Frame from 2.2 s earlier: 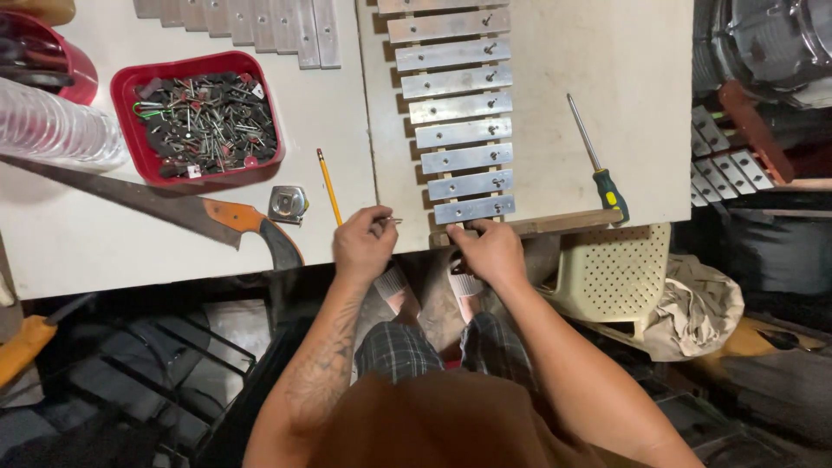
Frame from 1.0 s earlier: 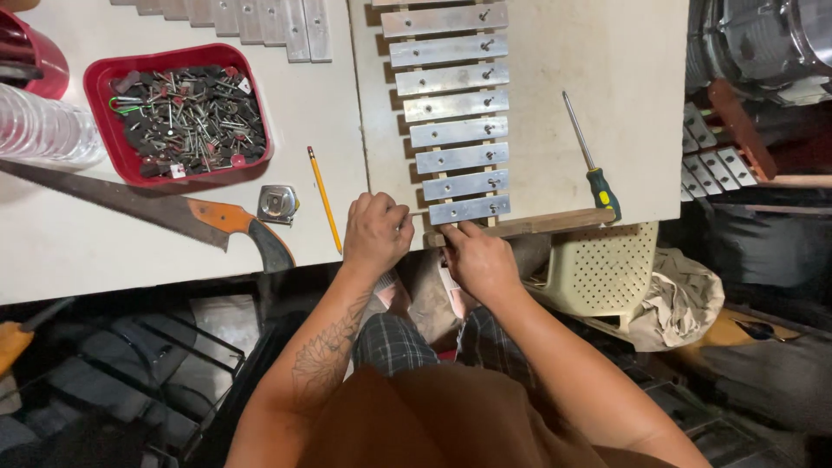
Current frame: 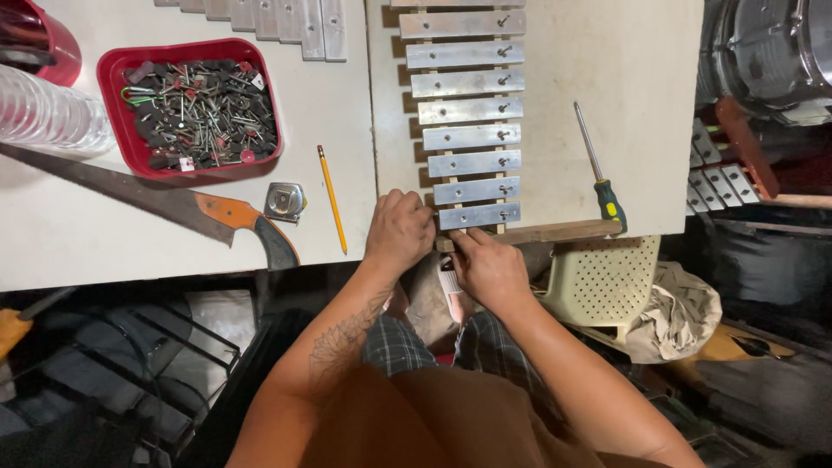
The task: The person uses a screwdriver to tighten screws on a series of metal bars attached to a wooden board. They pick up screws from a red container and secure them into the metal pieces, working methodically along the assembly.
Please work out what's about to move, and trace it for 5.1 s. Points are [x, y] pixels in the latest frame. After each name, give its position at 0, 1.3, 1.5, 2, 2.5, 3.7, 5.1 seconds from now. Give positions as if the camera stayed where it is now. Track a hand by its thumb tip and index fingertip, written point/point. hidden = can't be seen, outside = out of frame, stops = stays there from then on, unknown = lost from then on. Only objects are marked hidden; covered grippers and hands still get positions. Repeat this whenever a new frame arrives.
green and yellow screwdriver: [599, 177] [599, 177] [599, 177] [599, 177] [599, 177] [609, 164] [493, 324]
brown wooden strip: [529, 234] [531, 238] [531, 236] [528, 235] [527, 235] [514, 219] [514, 219]
xylophone with metal bars: [471, 110] [475, 127] [477, 128] [480, 131] [483, 131] [499, 149] [499, 149]
left hand: [428, 220]/[425, 223] [437, 259]/[437, 238] [435, 257]/[440, 237] [433, 256]/[436, 237] [433, 256]/[436, 236] [458, 359]/[445, 346] [524, 366]/[504, 353]
right hand: [455, 256]/[452, 238] [520, 256]/[523, 242] [529, 249]/[525, 241] [536, 246]/[524, 241] [535, 246]/[525, 241] [602, 172]/[609, 161] [468, 270]/[464, 255]

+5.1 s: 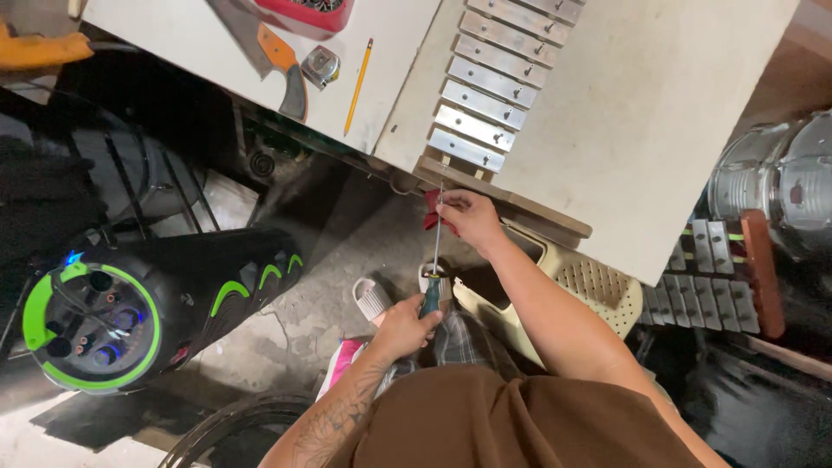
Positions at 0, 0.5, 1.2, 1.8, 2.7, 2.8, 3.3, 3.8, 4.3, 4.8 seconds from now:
right hand: [437, 208]/[441, 196] [437, 208]/[441, 200] [436, 211]/[438, 206] [435, 205]/[434, 209] [430, 212]/[433, 212] [431, 210]/[432, 211] [434, 206]/[430, 208] [438, 202]/[431, 204] [440, 200]/[431, 201] [431, 214]/[434, 214]

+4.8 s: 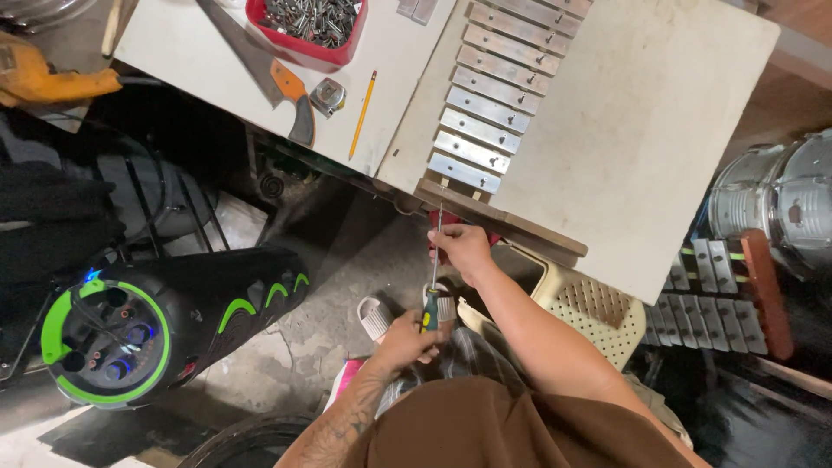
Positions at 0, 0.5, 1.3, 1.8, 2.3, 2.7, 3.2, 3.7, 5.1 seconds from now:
right hand: [431, 232]/[435, 232] [435, 225]/[431, 226] [440, 221]/[432, 221] [440, 217]/[431, 216] [433, 224]/[436, 223] [435, 225]/[435, 225] [437, 220]/[432, 222] [442, 218]/[433, 218] [433, 232]/[434, 233]

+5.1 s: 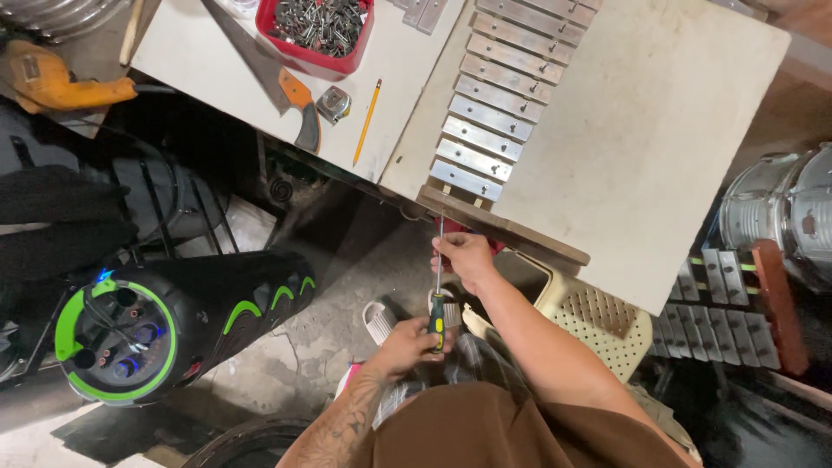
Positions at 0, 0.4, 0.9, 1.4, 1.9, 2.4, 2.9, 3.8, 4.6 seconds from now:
left hand: [442, 337]/[443, 325] [448, 337]/[432, 325] [452, 339]/[428, 324] [442, 340]/[423, 319] [440, 338]/[421, 329] [443, 337]/[429, 323] [451, 342]/[445, 332] [451, 337]/[424, 327] [447, 331]/[430, 324]
right hand: [435, 239]/[437, 241] [436, 235]/[433, 238] [441, 232]/[433, 237] [439, 229]/[431, 233] [440, 226]/[431, 229] [442, 223]/[433, 226] [442, 220]/[432, 224] [432, 248]/[430, 247] [432, 245]/[426, 248]

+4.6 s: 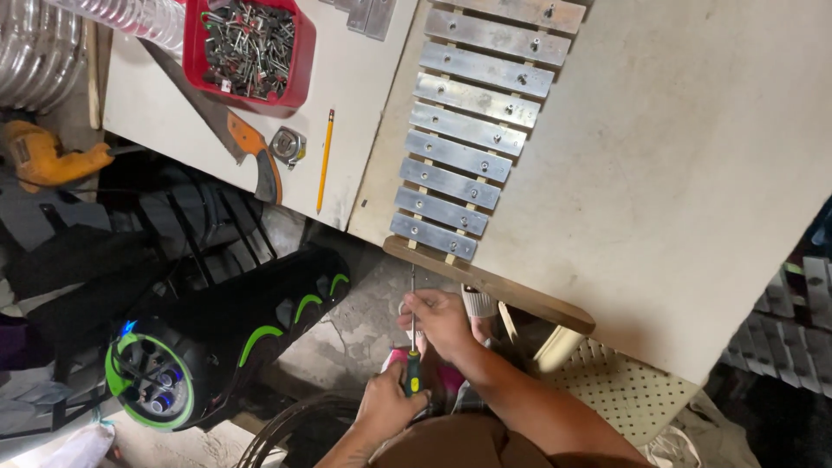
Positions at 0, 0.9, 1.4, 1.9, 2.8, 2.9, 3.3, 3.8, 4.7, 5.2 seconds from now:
left hand: [427, 394]/[410, 384] [393, 363]/[410, 375] [420, 357]/[419, 347] [426, 393]/[410, 383] [421, 386]/[411, 382] [420, 381]/[408, 374] [419, 378]/[419, 377] [427, 395]/[401, 379] [421, 407]/[427, 392] [413, 405]/[424, 388]
right hand: [408, 299]/[405, 300] [408, 284]/[402, 285] [417, 274]/[412, 274] [413, 279]/[406, 283] [411, 272]/[405, 276] [410, 271]/[404, 275] [403, 296]/[403, 307] [410, 287]/[406, 292] [413, 281]/[407, 285] [412, 278]/[405, 281]

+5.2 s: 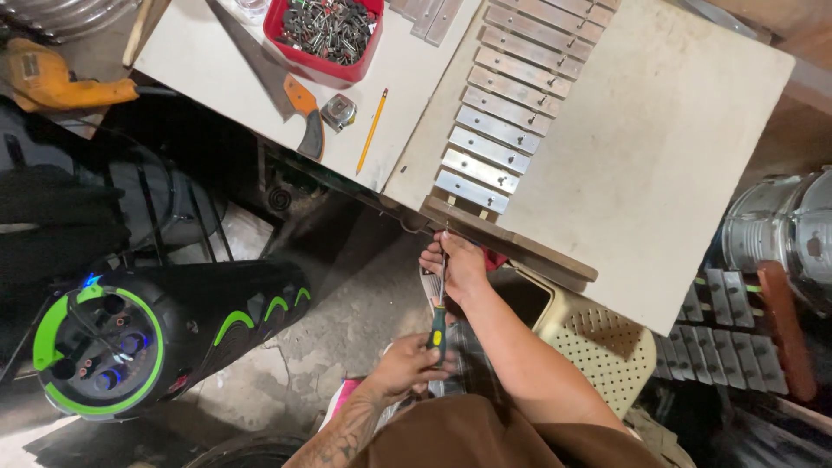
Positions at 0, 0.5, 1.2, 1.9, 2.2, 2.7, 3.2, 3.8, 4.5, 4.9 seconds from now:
left hand: [440, 352]/[445, 342] [442, 352]/[447, 338] [448, 337]/[436, 329] [453, 345]/[442, 319] [454, 354]/[447, 339] [440, 354]/[450, 341] [448, 352]/[438, 338] [444, 343]/[423, 336] [453, 348]/[435, 344] [443, 350]/[449, 335]

